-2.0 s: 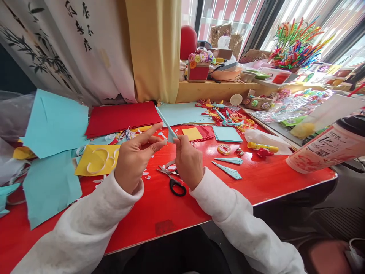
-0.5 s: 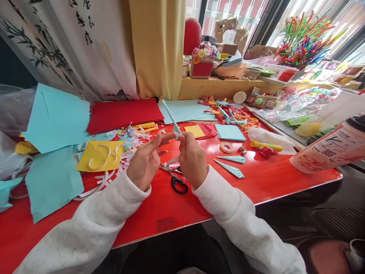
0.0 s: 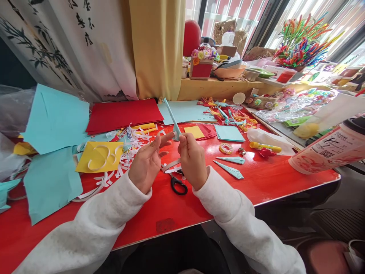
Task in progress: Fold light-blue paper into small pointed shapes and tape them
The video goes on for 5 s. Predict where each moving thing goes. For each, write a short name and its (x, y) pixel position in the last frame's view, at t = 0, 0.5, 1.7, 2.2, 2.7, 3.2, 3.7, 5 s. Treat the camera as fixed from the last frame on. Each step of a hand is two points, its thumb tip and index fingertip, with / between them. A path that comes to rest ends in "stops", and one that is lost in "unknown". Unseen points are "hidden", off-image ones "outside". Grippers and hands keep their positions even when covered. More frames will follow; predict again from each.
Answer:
thin light-blue paper stick: (173, 119) (172, 117) (175, 117) (175, 117) (170, 122) (161, 128) (163, 129) (162, 132)
thin white tape roll: (172, 167) (173, 169) (173, 167) (173, 167) (173, 171) (171, 176) (171, 174) (169, 172)
left hand: (159, 134)/(172, 134) (160, 137)/(172, 133) (155, 135)/(174, 133) (157, 137)/(174, 132) (162, 140)/(162, 128) (162, 139)/(166, 137) (164, 147)/(167, 140) (164, 149)/(168, 146)
right hand: (183, 138)/(177, 143) (183, 137)/(177, 143) (184, 136)/(178, 142) (179, 138)/(175, 137) (175, 140)/(172, 143) (169, 146)/(165, 145) stops

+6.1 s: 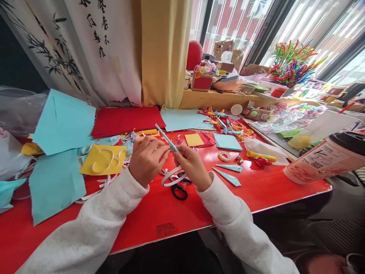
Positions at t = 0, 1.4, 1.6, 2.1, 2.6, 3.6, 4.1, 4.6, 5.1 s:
left hand: (169, 152)/(171, 149) (168, 153)/(169, 151) (169, 153)/(170, 152) (169, 154)/(170, 153) (168, 153)/(169, 153) (167, 158)/(173, 153) (167, 153)/(170, 151) (168, 153)/(168, 154) (161, 145)/(163, 146)

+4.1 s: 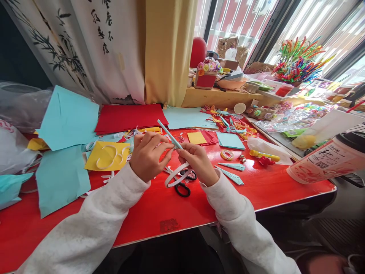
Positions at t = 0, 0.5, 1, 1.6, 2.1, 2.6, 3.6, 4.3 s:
thin light-blue paper stick: (170, 135) (167, 137) (170, 135) (168, 137) (172, 157) (174, 156) (172, 158) (168, 152)
thin white tape roll: (178, 174) (176, 173) (178, 173) (192, 184) (194, 189) (190, 184) (192, 181) (183, 162)
left hand: (171, 150)/(174, 148) (171, 150)/(172, 150) (165, 142)/(166, 143) (154, 138)/(154, 122) (168, 155)/(171, 156) (171, 156)/(171, 159) (171, 155)/(169, 157) (166, 155)/(160, 158)
right hand: (178, 149)/(175, 152) (176, 150)/(173, 154) (178, 149)/(173, 151) (180, 153)/(179, 158) (179, 160)/(178, 169) (177, 162)/(175, 168) (177, 158)/(176, 162) (180, 147)/(180, 138)

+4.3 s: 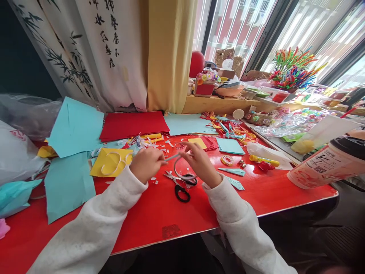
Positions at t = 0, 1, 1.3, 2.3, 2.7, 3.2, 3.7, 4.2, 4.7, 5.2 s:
thin light-blue paper stick: (171, 158) (172, 155) (171, 156) (174, 177) (190, 198) (272, 228) (262, 200) (256, 198) (250, 196) (243, 194)
thin white tape roll: (185, 167) (182, 151) stops
pointed light-blue folded paper: (234, 183) (234, 183) (234, 183) (234, 183) (234, 183) (234, 183) (237, 182) (217, 181) (219, 184) (228, 171)
left hand: (168, 161)/(163, 163) (172, 150)/(174, 151) (173, 152)/(173, 153) (174, 155)/(172, 162) (185, 163)/(185, 170) (217, 184)/(217, 183) (231, 184)/(231, 178) (210, 182)/(211, 177) (212, 184)/(215, 180) (211, 159)/(205, 149)
right hand: (181, 153)/(181, 145) (172, 164)/(162, 163) (172, 166)/(163, 165) (170, 168)/(168, 176) (180, 179)/(180, 185) (266, 217)/(252, 209) (269, 202)/(259, 204) (230, 192)/(220, 186) (230, 192)/(223, 195) (236, 183)/(230, 186)

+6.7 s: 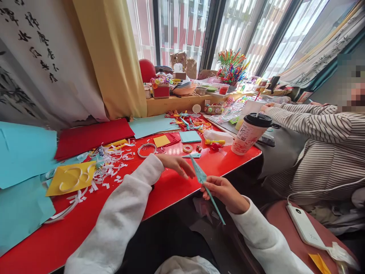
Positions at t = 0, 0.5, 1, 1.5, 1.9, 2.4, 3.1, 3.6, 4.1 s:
thin light-blue paper stick: (213, 201) (221, 181) (167, 168) (149, 168) (150, 169) (148, 169) (149, 172) (147, 168) (145, 169)
pointed light-blue folded paper: (198, 171) (210, 153) (144, 151) (128, 154) hidden hidden hidden hidden hidden
pointed light-blue folded paper: (193, 155) (194, 149) (138, 163) (129, 162) (132, 159) (129, 160) (130, 160) stops
left hand: (190, 176)/(194, 175) (193, 150)/(194, 149) (132, 164)/(139, 160) (123, 155)/(127, 151) (123, 155)/(127, 153) (123, 153)/(124, 154) (126, 152)/(127, 153) (121, 147)/(124, 144) (115, 146)/(119, 145)
right hand: (206, 183)/(204, 185) (214, 166)/(211, 163) (155, 158)/(152, 154) (136, 162)/(134, 159) (137, 164)/(135, 161) (136, 164)/(132, 163) (136, 165)/(132, 166) (136, 159)/(137, 166) (134, 159)/(136, 166)

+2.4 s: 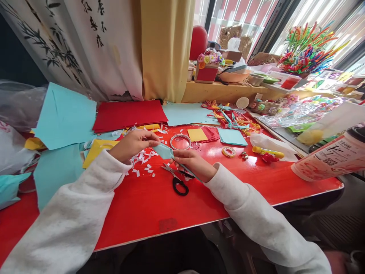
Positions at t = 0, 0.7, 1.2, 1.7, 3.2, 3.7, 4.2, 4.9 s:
pointed light-blue folded paper: (163, 151) (163, 150) (167, 148) (164, 148) (172, 146) (173, 148) (173, 150) (171, 144)
left hand: (162, 143)/(160, 144) (163, 141)/(163, 142) (160, 134)/(163, 131) (155, 132)/(156, 130) (168, 149)/(168, 144) (158, 148)/(164, 146) (167, 148)/(167, 149) (162, 139)/(161, 138)
right hand: (174, 159)/(168, 156) (173, 160)/(168, 159) (174, 153)/(173, 162) (173, 154)/(173, 162) (180, 150)/(175, 144) (176, 157)/(176, 139) (176, 154)/(178, 150) (178, 149)/(183, 152)

